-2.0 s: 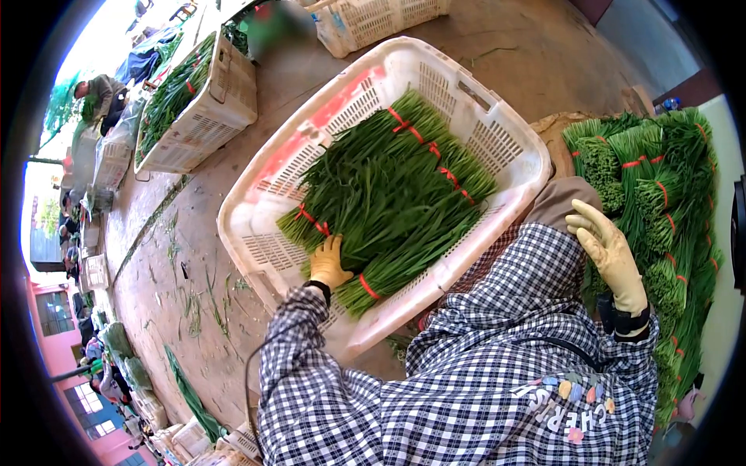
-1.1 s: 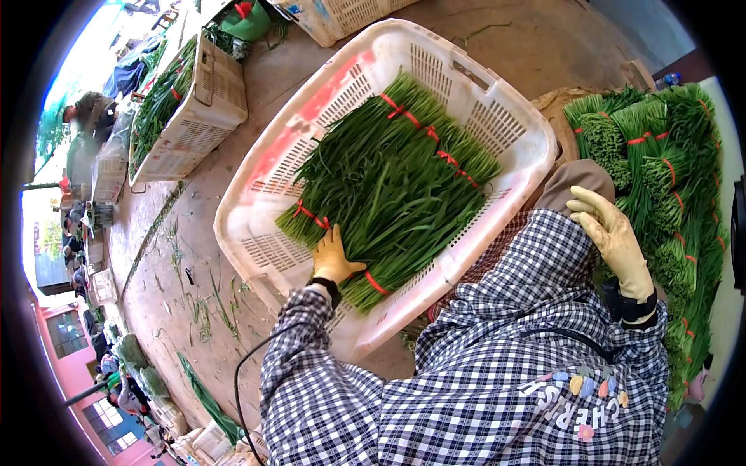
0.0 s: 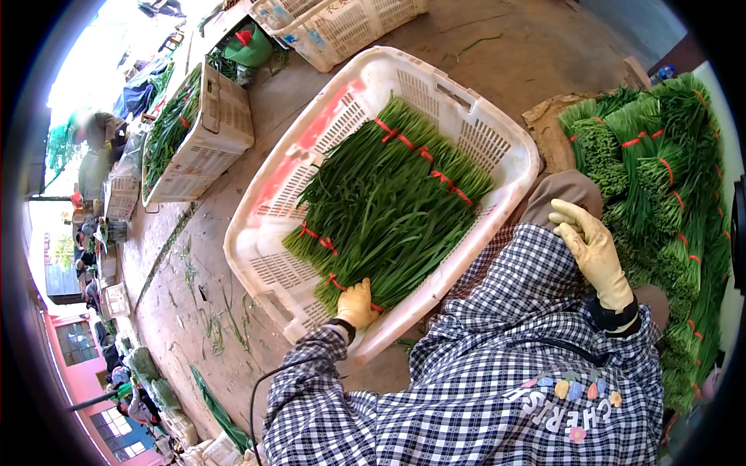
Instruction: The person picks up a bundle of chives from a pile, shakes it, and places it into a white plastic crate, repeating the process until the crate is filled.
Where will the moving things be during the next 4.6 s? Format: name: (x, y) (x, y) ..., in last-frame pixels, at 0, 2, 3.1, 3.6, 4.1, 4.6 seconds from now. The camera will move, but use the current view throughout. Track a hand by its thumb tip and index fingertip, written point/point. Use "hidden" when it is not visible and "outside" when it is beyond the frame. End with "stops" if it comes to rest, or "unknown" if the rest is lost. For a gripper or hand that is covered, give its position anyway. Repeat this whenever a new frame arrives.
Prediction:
chive bundle with red band: hidden hidden (710, 296) (659, 210) (657, 178) (677, 204)

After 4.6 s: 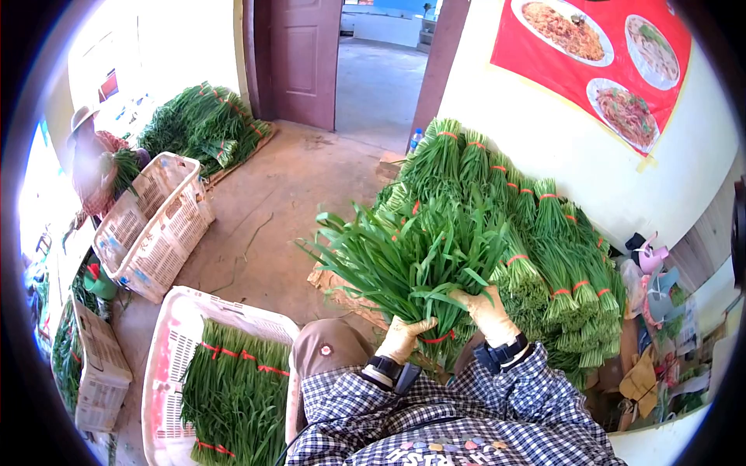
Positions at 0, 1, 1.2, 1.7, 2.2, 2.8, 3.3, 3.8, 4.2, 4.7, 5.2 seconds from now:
chive bundle with red band: (417, 274) (421, 282) (419, 282) (420, 279) (412, 271) (361, 267) (414, 286) (400, 271) (396, 288) (379, 291) (168, 355)
left hand: (436, 318)/(427, 291) (443, 320)/(442, 306) (440, 323)/(441, 308) (440, 322)/(441, 310) (424, 313)/(420, 295) (397, 293)/(389, 282) (426, 323)/(424, 309) (416, 309)/(415, 297) (408, 301)/(405, 294) (377, 319)/(390, 314) (192, 393)/(182, 372)
right hand: (451, 291)/(450, 279) (486, 260)/(476, 250) (481, 268)/(472, 262) (476, 283)/(475, 286) (461, 306)/(464, 303) (464, 328)/(471, 281) (453, 292)/(452, 277) (453, 290)/(464, 256) (429, 327)/(436, 299) (417, 321)/(405, 316) (354, 350)/(354, 324)

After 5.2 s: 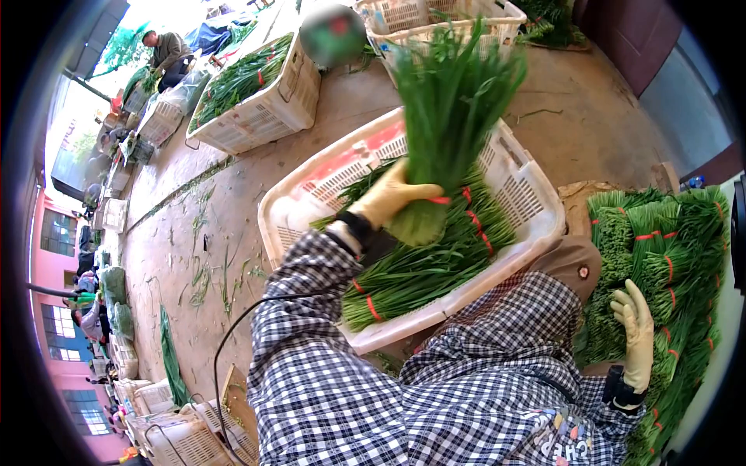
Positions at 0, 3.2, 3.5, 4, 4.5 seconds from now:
chive bundle with red band: hidden (659, 444) (650, 411) (654, 393) (657, 375)
left hand: (440, 187)/(438, 160) (643, 404)/(644, 398) (637, 429)/(635, 420) unknown

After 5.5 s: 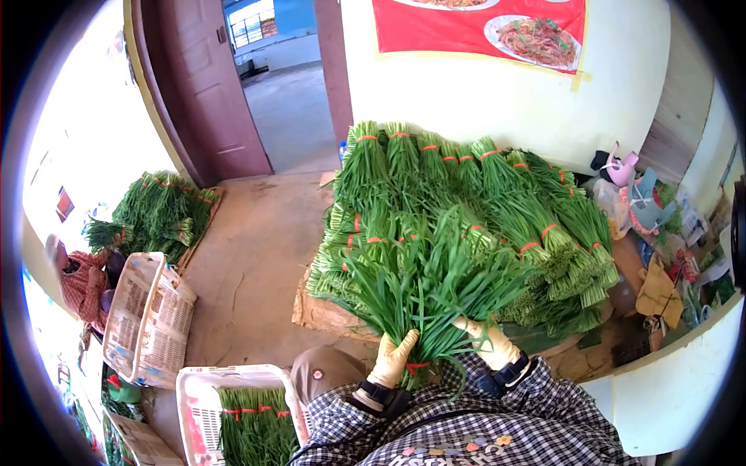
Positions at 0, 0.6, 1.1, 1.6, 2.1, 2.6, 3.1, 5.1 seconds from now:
chive bundle with red band: (422, 297) (515, 308) (581, 352) (530, 351) (513, 347) (259, 323) (219, 453) hidden
left hand: (414, 328)/(411, 315) (483, 346)/(483, 304) (511, 381)/(524, 332) (491, 378)/(509, 320) (477, 366)/(491, 320) (276, 368)/(254, 332) outside/(199, 459) unknown
right hand: (462, 328)/(448, 313) (568, 349)/(557, 332) (552, 374)/(565, 346) (548, 389)/(548, 373) (624, 337)/(614, 320) (555, 333)/(536, 306) (463, 314)/(449, 296) unknown

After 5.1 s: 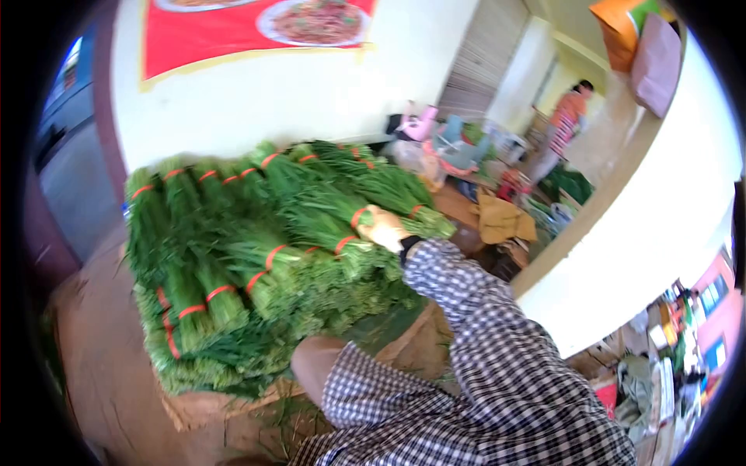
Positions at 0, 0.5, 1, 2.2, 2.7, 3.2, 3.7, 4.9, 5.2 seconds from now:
chive bundle with red band: hidden hidden (364, 227) (217, 378) (206, 391) (186, 419) (202, 396) (212, 346) (219, 351)

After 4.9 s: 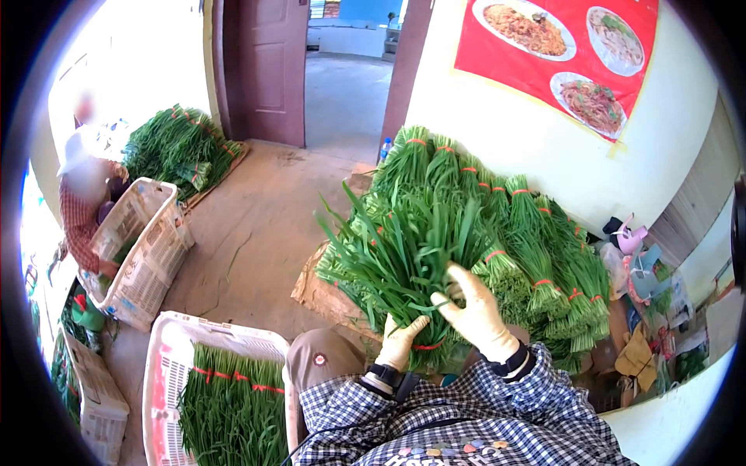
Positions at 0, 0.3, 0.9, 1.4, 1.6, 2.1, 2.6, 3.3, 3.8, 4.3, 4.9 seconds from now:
chive bundle with red band: (410, 270) (413, 277) (421, 277) (408, 280) (409, 280) (403, 281) (359, 297) (394, 277) (428, 298) (454, 299) (514, 335)
left hand: (424, 314)/(413, 298) (412, 315)/(415, 305) (418, 322)/(419, 311) (406, 316)/(410, 301) (405, 317)/(410, 304) (399, 314)/(410, 305) (348, 300)/(359, 288) (397, 314)/(398, 304) (423, 326)/(417, 310) (444, 346)/(432, 307) (450, 356)/(461, 299)
right hand: (435, 299)/(438, 270) (474, 303)/(472, 286) (522, 270)/(529, 251) (497, 281)/(496, 268) (482, 270)/(483, 259) (515, 272)/(503, 270) (573, 324)/(564, 320) (527, 360)/(542, 329) (465, 303)/(462, 294) (474, 312)/(471, 296) (527, 308)/(520, 290)

